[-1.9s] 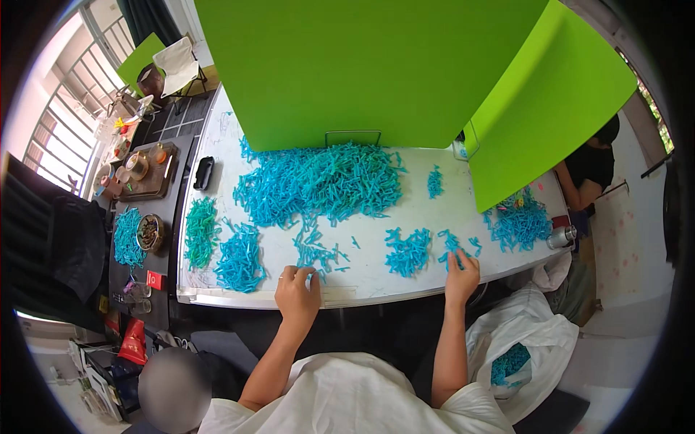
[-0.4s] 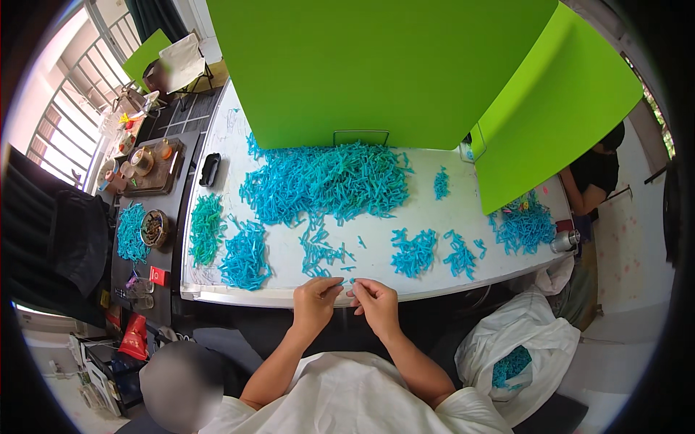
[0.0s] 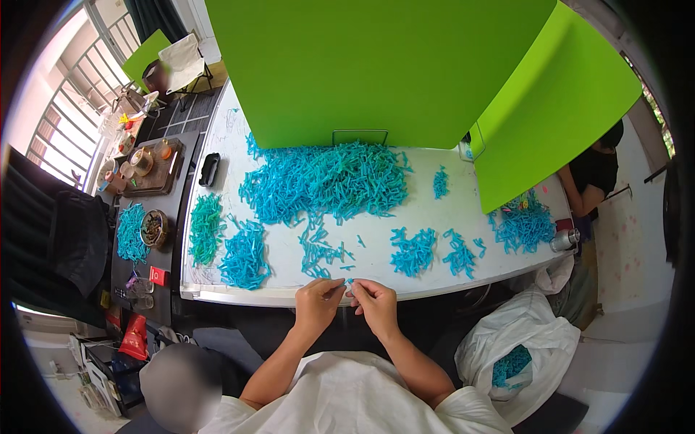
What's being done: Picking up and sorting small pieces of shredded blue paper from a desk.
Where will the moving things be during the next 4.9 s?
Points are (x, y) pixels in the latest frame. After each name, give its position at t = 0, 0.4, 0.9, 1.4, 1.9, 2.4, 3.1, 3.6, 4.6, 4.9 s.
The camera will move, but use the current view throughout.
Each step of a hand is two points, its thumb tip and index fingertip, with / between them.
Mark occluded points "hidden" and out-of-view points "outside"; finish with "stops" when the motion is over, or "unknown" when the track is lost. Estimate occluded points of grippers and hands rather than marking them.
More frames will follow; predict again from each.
small blue piece: (349, 282) (350, 281) (351, 289) (469, 251) hidden hidden hidden hidden hidden hidden
small blue piece: hidden hidden hidden hidden hidden (347, 313) (350, 303) (335, 284) stops
left hand: (342, 288)/(341, 280) (342, 288)/(341, 281) (347, 296)/(348, 291) (344, 294)/(347, 284) (368, 298)/(374, 285) (340, 314)/(343, 305) (308, 278)/(310, 275) (317, 286)/(318, 281) (327, 290)/(327, 285) (330, 291)/(329, 286)
right hand: (356, 285)/(351, 282) (356, 284)/(353, 281) (356, 296)/(355, 293) (465, 254)/(468, 253) (383, 267)/(360, 272) (352, 300)/(344, 307) (352, 306)/(349, 307) (338, 289)/(339, 283) (345, 290)/(346, 285) (344, 289)/(345, 284)

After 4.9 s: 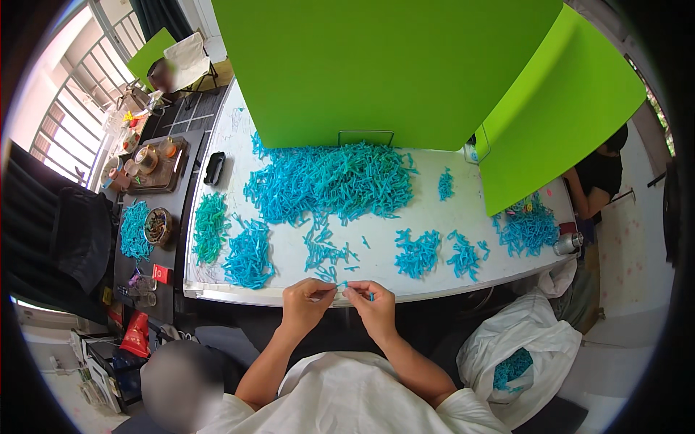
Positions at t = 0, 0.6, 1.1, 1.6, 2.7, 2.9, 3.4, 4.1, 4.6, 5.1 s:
small blue piece: (342, 284) (344, 290) (458, 258) hidden hidden hidden hidden hidden hidden hidden
small blue piece: (371, 296) (370, 302) (467, 267) (374, 303) (349, 285) (349, 282) (386, 276) hidden hidden hidden
handful of blue pieces: hidden hidden hidden hidden hidden hidden (420, 247) (426, 241) (430, 237) (408, 263)
left hand: (334, 291)/(333, 286) (336, 294)/(334, 289) (312, 278)/(313, 274) (314, 278)/(316, 274) (343, 291)/(340, 286) (341, 290)/(338, 285) (361, 298)/(359, 286) (340, 300)/(342, 296) (339, 299)/(342, 297) (342, 291)/(344, 285)
right hand: (348, 289)/(349, 285) (347, 296)/(349, 291) (460, 260)/(465, 258) (368, 311)/(363, 290) (355, 290)/(356, 286) (358, 289)/(358, 286) (394, 282)/(397, 281) (418, 239)/(439, 228) (426, 238)/(432, 230) (417, 243)/(401, 244)

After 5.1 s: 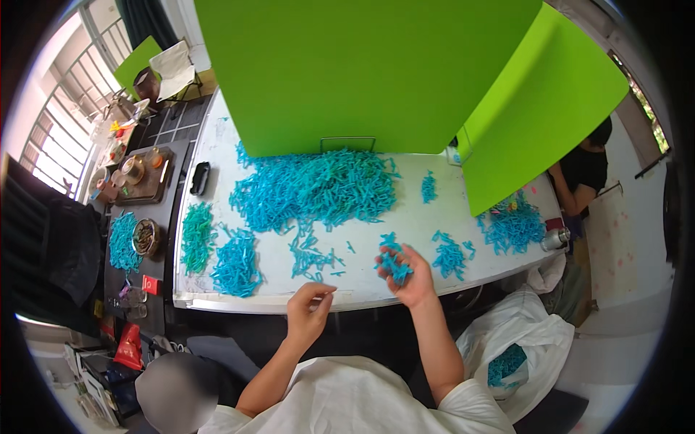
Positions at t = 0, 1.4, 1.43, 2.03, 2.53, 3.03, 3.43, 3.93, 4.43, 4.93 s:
handful of blue pieces: (395, 266) (339, 312) (340, 311) (355, 294) (347, 303) (350, 303) (361, 303) (390, 311) (394, 309) (363, 304)
small blue piece: hidden hidden hidden hidden (328, 285) (330, 285) (336, 287) (374, 267) hidden hidden
left hand: (331, 296)/(332, 289) (324, 301)/(328, 295) (323, 301)/(327, 294) (310, 282)/(311, 275) (314, 291)/(314, 285) (319, 292)/(318, 288) (328, 293)/(327, 290) (366, 269)/(365, 266) (417, 264)/(416, 250) (349, 301)/(353, 293)
right hand: (403, 246)/(387, 248) (332, 289)/(327, 295) (333, 288)/(327, 293) (355, 277)/(348, 277) (334, 289)/(332, 286) (338, 288)/(336, 286) (343, 294)/(341, 290) (390, 291)/(383, 288) (396, 292)/(388, 290) (371, 276)/(348, 277)

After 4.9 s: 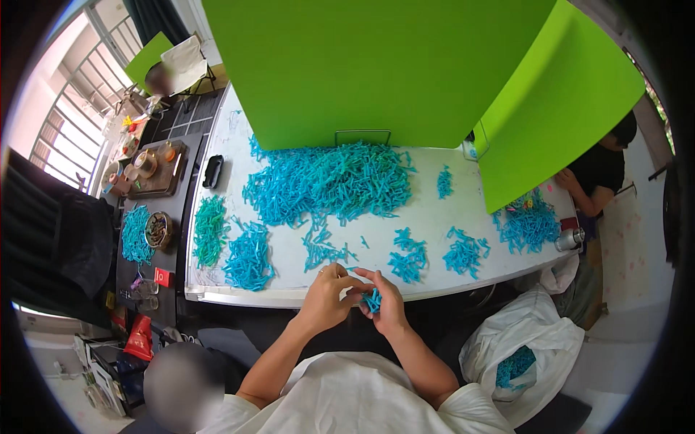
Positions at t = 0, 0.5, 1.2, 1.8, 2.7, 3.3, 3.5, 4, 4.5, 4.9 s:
handful of blue pieces: (372, 301) (354, 314) (366, 313) (371, 312) (370, 301) (418, 284) (434, 277) (357, 300) (366, 284) (363, 297)
small blue piece: hidden hidden (338, 317) (356, 289) (351, 288) (466, 252) hidden hidden hidden hidden
left hand: (358, 298)/(363, 290) (339, 306)/(342, 303) (331, 307)/(326, 305) (324, 279)/(330, 273) (343, 291)/(344, 286) (355, 295)/(358, 285) (360, 296)/(364, 289) (348, 291)/(347, 285) (312, 271)/(307, 266) (317, 278)/(311, 275)
right hand: (382, 272)/(358, 273) (355, 294)/(344, 299) (358, 292)/(354, 298) (361, 291)/(356, 292) (355, 293)/(356, 290) (461, 256)/(466, 252) (450, 254)/(425, 252) (369, 273)/(342, 280) (360, 284)/(357, 282) (350, 290)/(348, 285)

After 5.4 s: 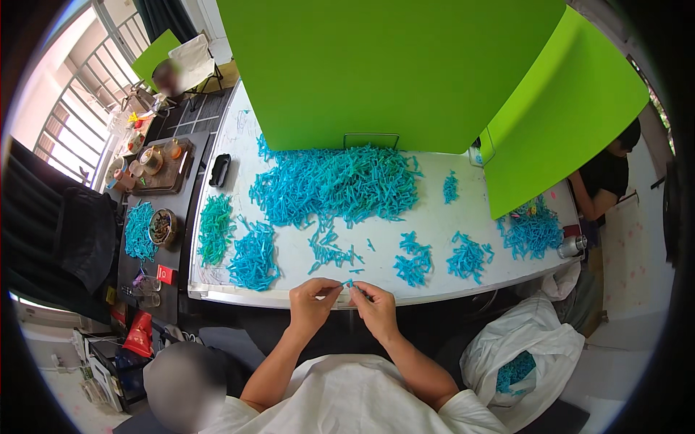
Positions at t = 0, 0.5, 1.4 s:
small blue piece: (349, 283) (375, 294) hidden
left hand: (338, 288)/(336, 284) (368, 302)/(369, 293) (372, 307)/(372, 292)
right hand: (353, 290)/(349, 286) (381, 301)/(380, 301) (388, 272)/(366, 274)

